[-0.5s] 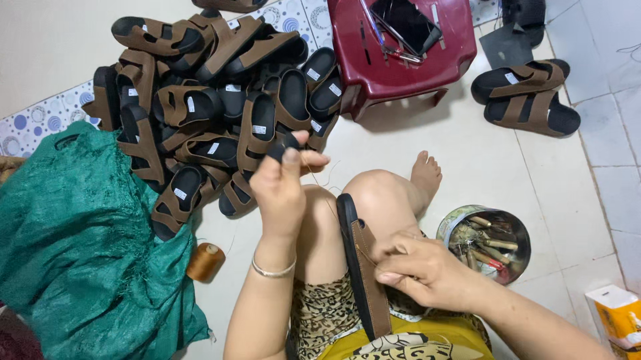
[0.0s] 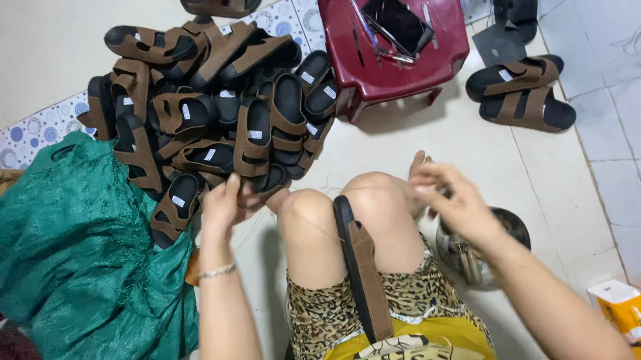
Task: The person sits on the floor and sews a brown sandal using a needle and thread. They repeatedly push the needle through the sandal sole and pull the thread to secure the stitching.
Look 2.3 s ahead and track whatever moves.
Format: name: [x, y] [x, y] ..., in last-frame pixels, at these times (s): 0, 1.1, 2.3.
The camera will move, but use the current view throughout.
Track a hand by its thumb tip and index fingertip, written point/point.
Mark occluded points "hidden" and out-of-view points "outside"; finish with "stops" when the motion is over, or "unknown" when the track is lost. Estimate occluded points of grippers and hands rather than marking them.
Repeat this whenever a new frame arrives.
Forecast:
sewing awl needle: [441, 190] [362, 230] [389, 233]
thin brown thread: [335, 195] [327, 236] [341, 236]
left hand: [236, 177]/[240, 185] [358, 257]/[342, 203] [343, 253]/[323, 216]
right hand: [417, 191]/[412, 185] [398, 253]/[364, 228] [415, 250]/[382, 230]

